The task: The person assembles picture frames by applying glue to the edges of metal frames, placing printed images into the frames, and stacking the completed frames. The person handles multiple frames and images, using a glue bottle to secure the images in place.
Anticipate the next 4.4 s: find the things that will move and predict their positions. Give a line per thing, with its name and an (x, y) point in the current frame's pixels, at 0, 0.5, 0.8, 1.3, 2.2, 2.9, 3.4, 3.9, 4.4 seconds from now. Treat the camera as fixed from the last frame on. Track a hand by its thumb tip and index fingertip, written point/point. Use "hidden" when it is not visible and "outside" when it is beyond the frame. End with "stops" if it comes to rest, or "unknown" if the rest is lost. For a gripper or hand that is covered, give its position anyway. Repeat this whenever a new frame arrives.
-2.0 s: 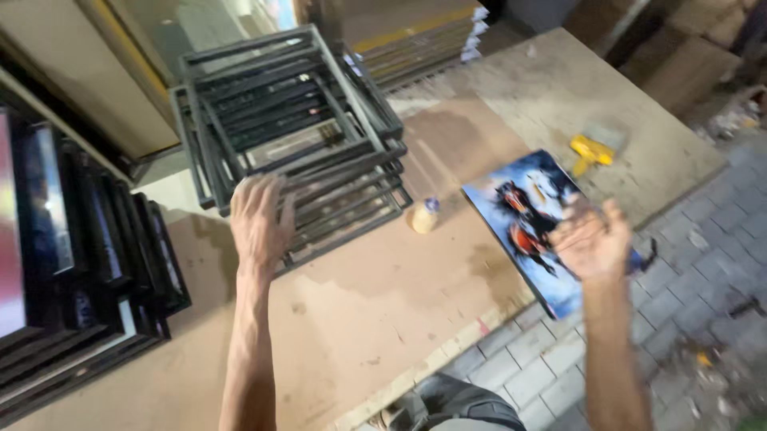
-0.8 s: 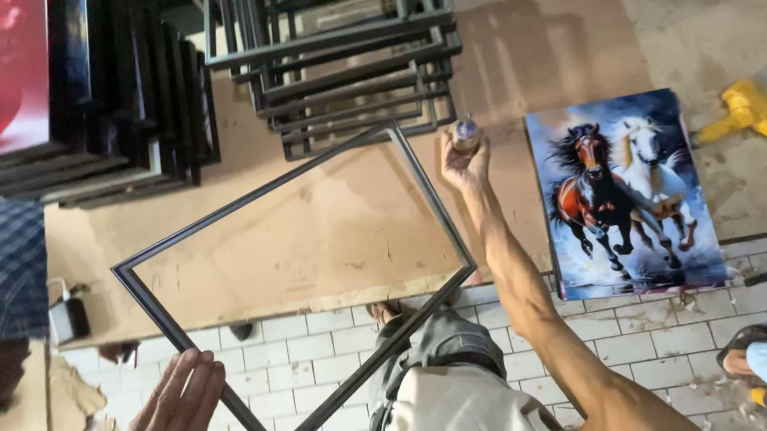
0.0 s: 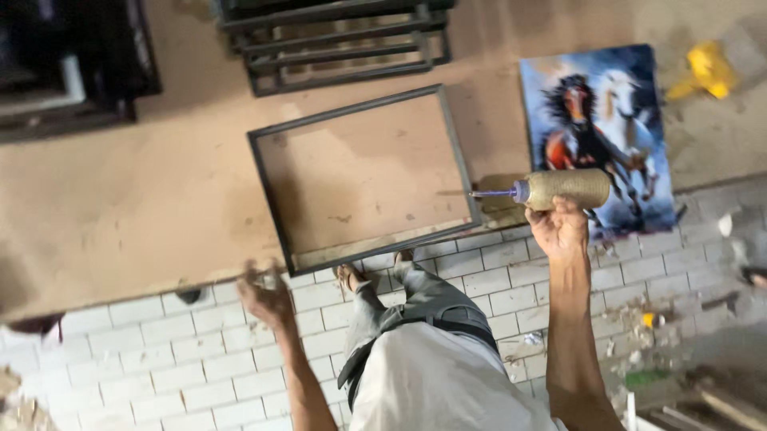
black rectangular picture frame: (363, 177) (360, 184) (366, 188) (371, 190) (373, 194) (376, 196) (370, 204) (362, 205) (358, 203)
glue bottle with blue nozzle: (561, 189) (419, 178) (370, 213) (340, 233) (327, 214) (290, 129) (382, 141) (488, 117) (444, 222)
left hand: (276, 256)/(250, 257) (297, 268)/(272, 266) (305, 277)/(284, 271) (315, 283)/(296, 272) (317, 288)/(310, 277) (321, 289)/(305, 273) (311, 291)/(306, 287) (304, 290)/(297, 283) (302, 288)/(295, 284)
right hand: (560, 197)/(550, 177) (420, 196)/(405, 165) (372, 229)/(361, 200) (338, 250)/(333, 216) (321, 236)/(322, 200) (276, 148)/(284, 107) (364, 156)/(379, 121) (463, 129)/(485, 95) (436, 234)/(434, 200)

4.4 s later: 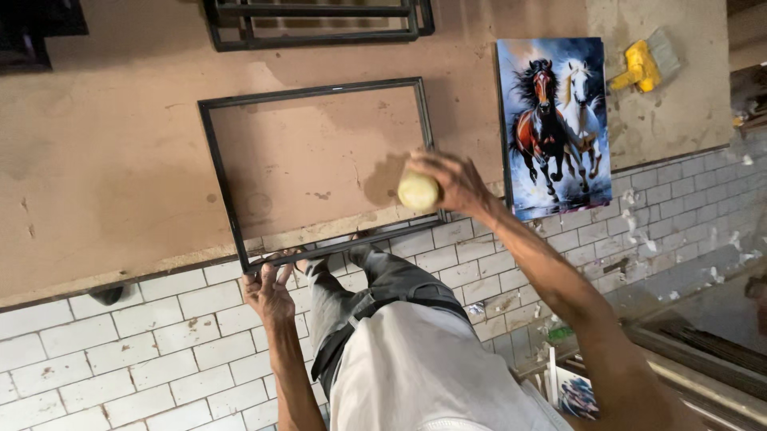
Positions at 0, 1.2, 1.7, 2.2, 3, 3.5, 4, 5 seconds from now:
glue bottle with blue nozzle: (418, 189) (421, 178) (440, 213) (258, 202) (442, 190) (476, 127) (457, 77) (460, 79)
print of two running horses: (556, 126) (556, 126) (556, 126) (556, 126) (556, 126) (556, 126) (556, 126) (550, 140)
left hand: (266, 263)/(258, 260) (268, 261)/(263, 258) (274, 264)/(265, 260) (234, 278)/(266, 249) (270, 277)/(262, 263) (257, 281)/(255, 270) (268, 294)/(271, 284) (498, 231)/(514, 216)
right hand: (409, 201)/(410, 166) (412, 187)/(407, 161) (436, 231)/(431, 193) (261, 227)/(254, 194) (437, 209)/(433, 183) (477, 117)/(470, 123) (470, 64)/(437, 58) (583, 224)/(596, 204)

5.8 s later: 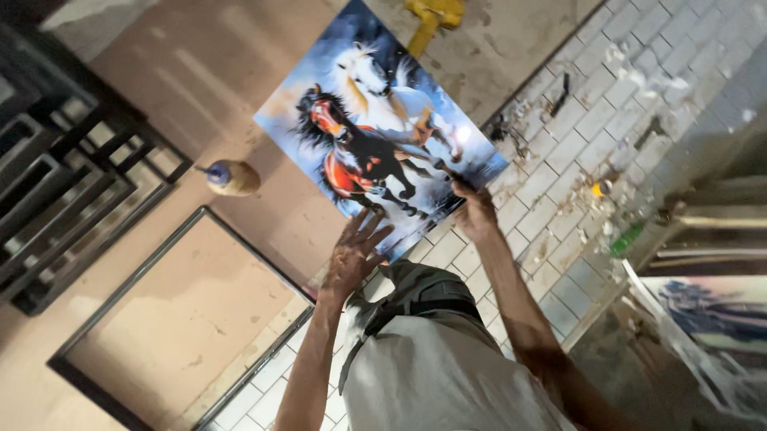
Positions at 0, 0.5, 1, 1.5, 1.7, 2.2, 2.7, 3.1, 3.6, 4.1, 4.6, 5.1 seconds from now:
black rectangular picture frame: (186, 329) (186, 329) (186, 329) (186, 329) (183, 317) (187, 317) (186, 318) (189, 323) (205, 313) (174, 334) (189, 319) (179, 322)
print of two running horses: (379, 129) (437, 106) (247, 300) (206, 309) (201, 300) (201, 306) (201, 306) (200, 315) (204, 314) (187, 325) (205, 306) (201, 301)
left hand: (384, 259)/(390, 228) (306, 234)/(246, 208) (185, 420)/(184, 413) (177, 411)/(155, 407) (174, 392)/(146, 394) (176, 391)/(142, 395) (182, 388)/(142, 394) (183, 392)/(141, 400) (201, 421)/(195, 414) (240, 385)/(176, 385) (274, 359)/(225, 324) (266, 349)/(212, 320)
right hand: (452, 181)/(454, 169) (533, 149)/(533, 144) (345, 227)/(343, 205) (294, 252)/(284, 222) (283, 247)/(275, 216) (283, 251)/(275, 222) (284, 247)/(275, 220) (289, 253)/(279, 225) (326, 275)/(332, 261) (243, 265)/(222, 231) (183, 283)/(129, 248) (169, 285)/(111, 251)

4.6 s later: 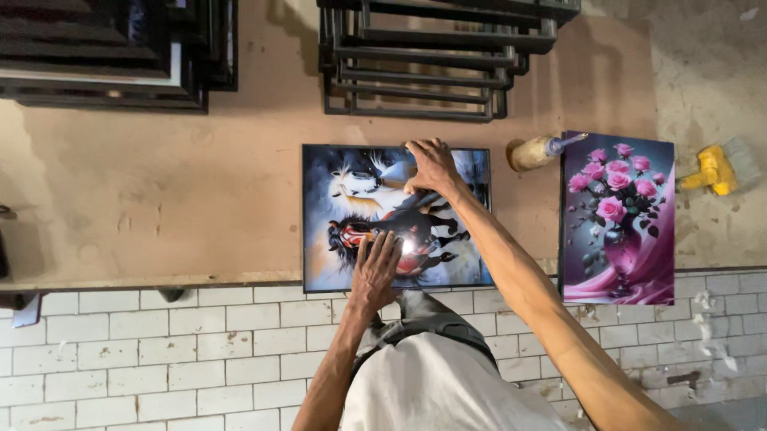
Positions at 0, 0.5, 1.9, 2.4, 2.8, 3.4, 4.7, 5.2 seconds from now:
black rectangular picture frame: (398, 218) (401, 213) (254, 92) outside outside outside outside outside
print of two running horses: (398, 218) (403, 209) (290, 91) outside outside outside outside outside
left hand: (394, 297)/(398, 242) (401, 286)/(405, 233) (12, 213)/(20, 176) outside outside outside outside (373, 24)/outside
right hand: (402, 190)/(402, 137) (402, 184)/(401, 131) (410, 102)/(413, 94) outside outside outside (344, 105)/(344, 105) (536, 198)/(490, 165)

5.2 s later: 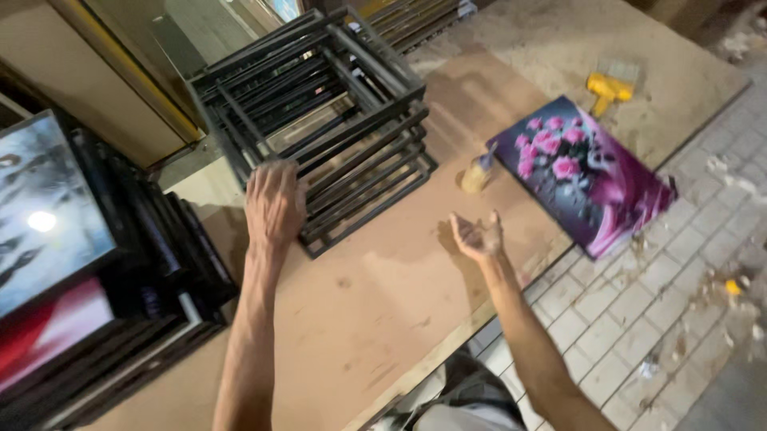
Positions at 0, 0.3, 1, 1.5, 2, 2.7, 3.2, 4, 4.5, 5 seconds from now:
black rectangular picture frame: (306, 98) (302, 101) (343, 283) (407, 283) (400, 284) (400, 287) (404, 289) (406, 292) (405, 295) (412, 301)
glue bottle with blue nozzle: (477, 175) (477, 175) (608, 177) (574, 208) (445, 262) (410, 330) (406, 352) (348, 292) (331, 292) (430, 221)
left hand: (300, 186)/(290, 168) (294, 155)/(294, 151) (237, 293)/(243, 281) (346, 272)/(325, 256) (370, 382)/(351, 373) (408, 392)/(380, 408) (414, 395)/(388, 402) (414, 396)/(375, 407) (410, 399)/(376, 405) (403, 411)/(396, 406)
right hand: (499, 202)/(448, 205) (489, 170)/(444, 176) (624, 175)/(592, 166) (586, 213)/(547, 201) (455, 276)/(434, 259) (419, 342)/(403, 320) (418, 371)/(398, 342) (352, 307)/(344, 287) (330, 309)/(320, 276) (425, 238)/(423, 211)

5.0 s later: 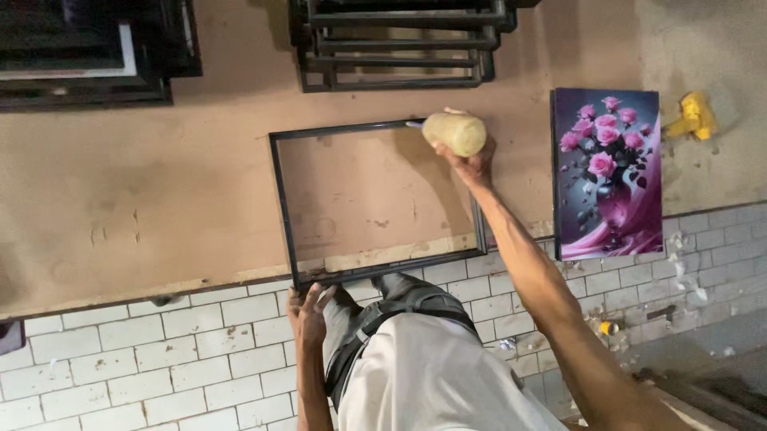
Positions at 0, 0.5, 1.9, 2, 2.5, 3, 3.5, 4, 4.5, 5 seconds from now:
black rectangular picture frame: (381, 200) (371, 200) (382, 194) (382, 194) (365, 200) (366, 198) (367, 198) (354, 197) (385, 197) (385, 197)
glue bottle with blue nozzle: (454, 133) (462, 151) (285, 251) (300, 250) (494, 229) (457, 167) (461, 217) (530, 147) (549, 151) (549, 151)
left hand: (316, 286)/(311, 279) (311, 286)/(303, 276) (274, 301)/(303, 273) (276, 302)/(302, 274) (320, 295)/(303, 284) (314, 295)/(299, 281) (316, 292)/(297, 278) (297, 287)/(288, 279) (410, 255)/(406, 243) outside
right hand: (435, 147)/(452, 118) (449, 157)/(460, 131) (289, 275)/(288, 231) (301, 276)/(300, 239) (480, 252)/(482, 230) (449, 187)/(455, 164) (443, 228)/(447, 194) (526, 135)/(515, 136) (542, 167)/(511, 158) (645, 277)/(633, 273)

